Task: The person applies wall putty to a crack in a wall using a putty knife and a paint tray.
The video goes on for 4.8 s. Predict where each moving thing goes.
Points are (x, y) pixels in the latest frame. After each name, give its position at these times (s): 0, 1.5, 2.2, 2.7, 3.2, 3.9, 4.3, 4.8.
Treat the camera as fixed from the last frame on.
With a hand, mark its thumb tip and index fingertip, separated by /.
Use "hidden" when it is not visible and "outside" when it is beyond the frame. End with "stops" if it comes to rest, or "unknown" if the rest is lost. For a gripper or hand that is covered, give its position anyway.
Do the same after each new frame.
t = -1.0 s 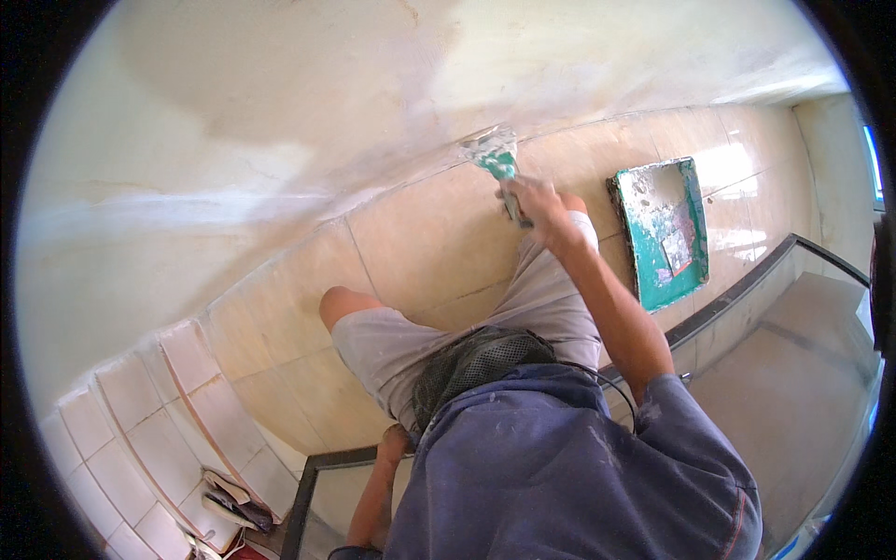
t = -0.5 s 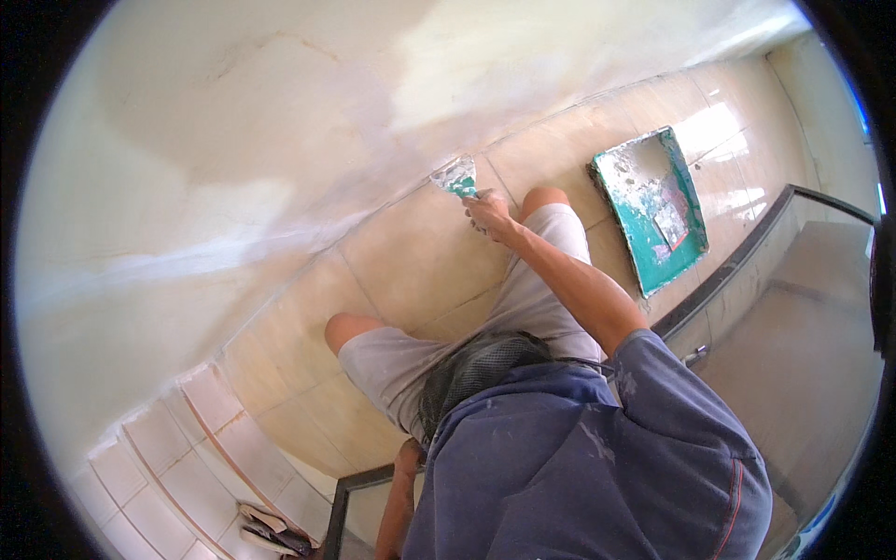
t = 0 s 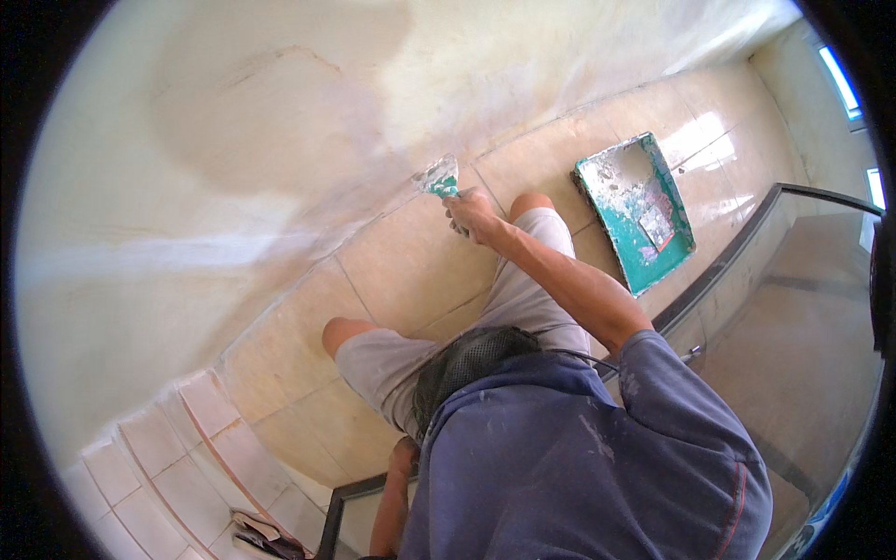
green-handled putty knife: (445, 186) (422, 182) (389, 72) (361, 104) (375, 113) (376, 110) (384, 132) (396, 144)
left hand: (413, 451)/(410, 448) (421, 446)/(417, 444) stops
right hand: (441, 197)/(447, 211) (424, 198)/(427, 208) (413, 141)/(409, 149) (371, 160)/(383, 111) (400, 172)/(402, 119) (392, 160)/(397, 120) (406, 180)/(408, 135) (415, 189)/(416, 145)

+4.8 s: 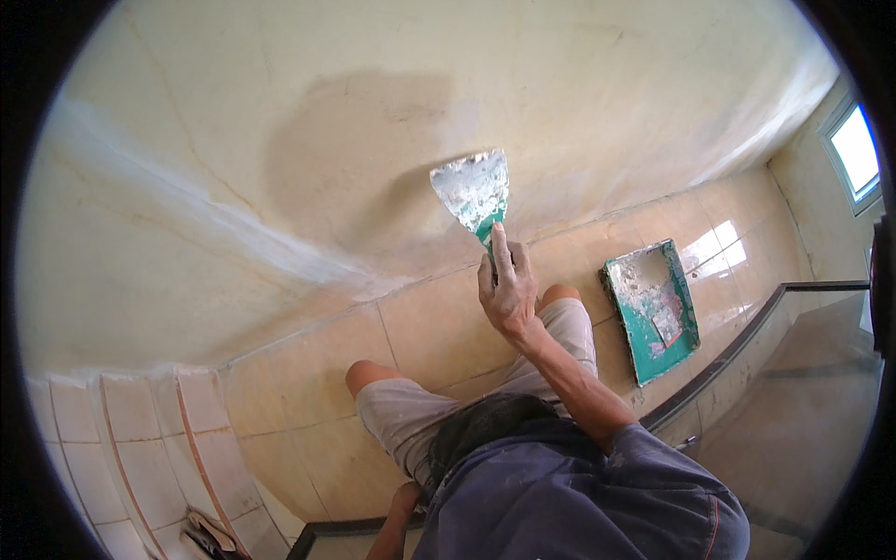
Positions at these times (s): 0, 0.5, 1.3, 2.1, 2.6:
green-handled putty knife: (482, 217) (473, 226) (490, 220) (481, 202) (479, 266)
right hand: (487, 257)/(499, 222) (482, 262)/(492, 229) (499, 260)/(506, 227) (493, 243)/(503, 208) (487, 296)/(492, 271)

